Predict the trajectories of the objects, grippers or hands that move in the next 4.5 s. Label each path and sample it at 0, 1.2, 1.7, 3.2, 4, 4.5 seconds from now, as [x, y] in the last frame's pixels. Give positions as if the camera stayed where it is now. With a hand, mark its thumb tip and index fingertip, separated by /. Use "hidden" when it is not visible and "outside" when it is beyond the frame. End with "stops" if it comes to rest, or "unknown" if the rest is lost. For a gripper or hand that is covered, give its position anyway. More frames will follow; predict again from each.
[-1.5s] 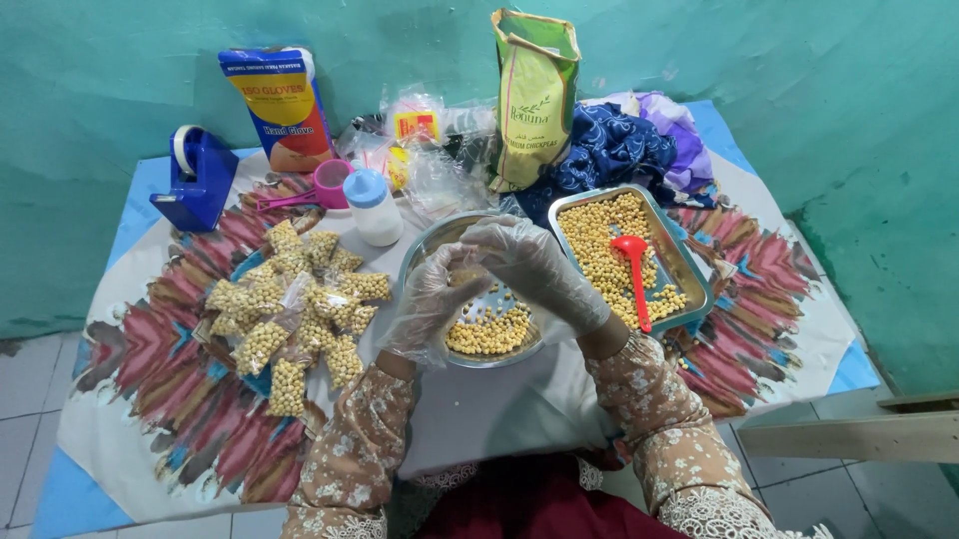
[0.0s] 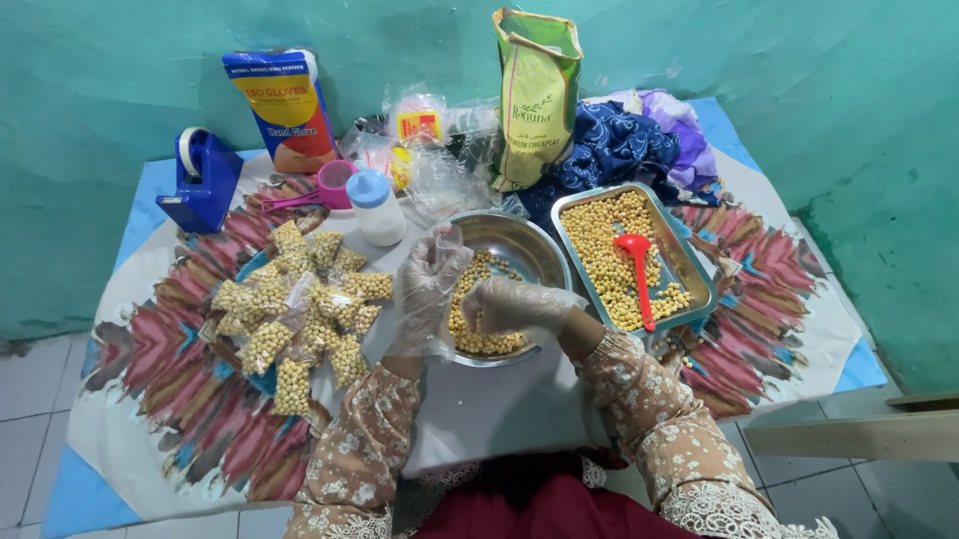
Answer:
small clear plastic bag of chickpeas: [445, 262] [474, 281] [473, 278] [463, 262] [462, 267] [454, 266]
left hand: [469, 248]/[443, 224] [513, 287]/[501, 252] [505, 286]/[489, 261] [500, 267]/[480, 249] [497, 272]/[470, 241] [464, 251]/[455, 240]
right hand: [485, 331]/[468, 330] [487, 265]/[470, 257] [494, 248]/[469, 247] [487, 239]/[483, 243] [471, 250]/[471, 254] [463, 246]/[462, 225]

